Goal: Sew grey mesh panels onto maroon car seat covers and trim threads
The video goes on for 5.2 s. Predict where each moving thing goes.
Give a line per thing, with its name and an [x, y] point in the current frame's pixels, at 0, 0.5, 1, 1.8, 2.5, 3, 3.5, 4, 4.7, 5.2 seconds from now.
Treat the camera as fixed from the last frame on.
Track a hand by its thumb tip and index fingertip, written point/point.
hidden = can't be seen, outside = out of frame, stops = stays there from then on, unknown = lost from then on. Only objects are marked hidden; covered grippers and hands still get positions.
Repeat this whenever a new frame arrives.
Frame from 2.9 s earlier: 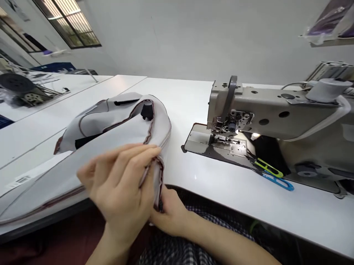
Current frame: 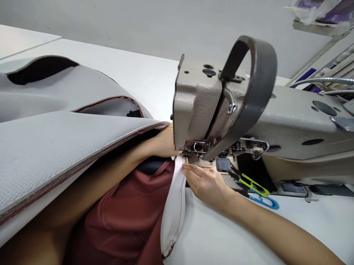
grey and maroon car seat cover: [91, 151] [85, 156] [81, 158] [74, 166] [76, 163] [77, 163] [77, 166] [75, 167] [68, 171] [60, 176]
right hand: [190, 174]/[182, 173] [191, 173]/[184, 172] [191, 183]/[187, 186] [189, 179]/[182, 174] [190, 183]/[184, 177] [193, 181]/[184, 174] [190, 190]/[182, 182] [190, 192]/[181, 185] [192, 189]/[183, 185] [193, 182]/[183, 177]

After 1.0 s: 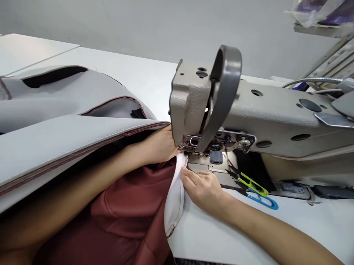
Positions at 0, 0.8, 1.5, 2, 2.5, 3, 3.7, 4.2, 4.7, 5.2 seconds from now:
grey and maroon car seat cover: [91, 151] [85, 156] [87, 154] [88, 155] [87, 158] [86, 158] [79, 161] [73, 165] [82, 155] [81, 152]
left hand: [184, 146]/[179, 149] [171, 159]/[177, 150] [170, 164]/[184, 162] [168, 158]/[185, 160] [170, 161]/[185, 164] [169, 164]/[185, 166] [170, 171]/[182, 170] [173, 160]/[184, 163] [174, 151]/[183, 157] [174, 160]/[182, 164]
right hand: [189, 179]/[185, 182] [187, 175]/[181, 170] [188, 179]/[183, 174] [191, 178]/[184, 171] [188, 186]/[181, 178] [188, 188]/[180, 181] [190, 185]/[182, 181] [191, 178]/[182, 174] [192, 177]/[181, 171] [194, 177]/[182, 172]

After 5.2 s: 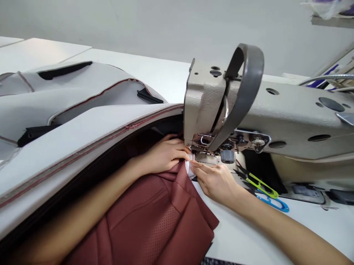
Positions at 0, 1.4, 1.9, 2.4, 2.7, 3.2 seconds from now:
grey and maroon car seat cover: [100, 147] [103, 145] [74, 154] outside hidden hidden
left hand: [182, 157]/[191, 162] [183, 146]/[190, 152] [166, 153]/[173, 159] unknown
right hand: [202, 174]/[191, 169] [199, 173]/[190, 163] [187, 193]/[174, 171] outside/[74, 260] unknown

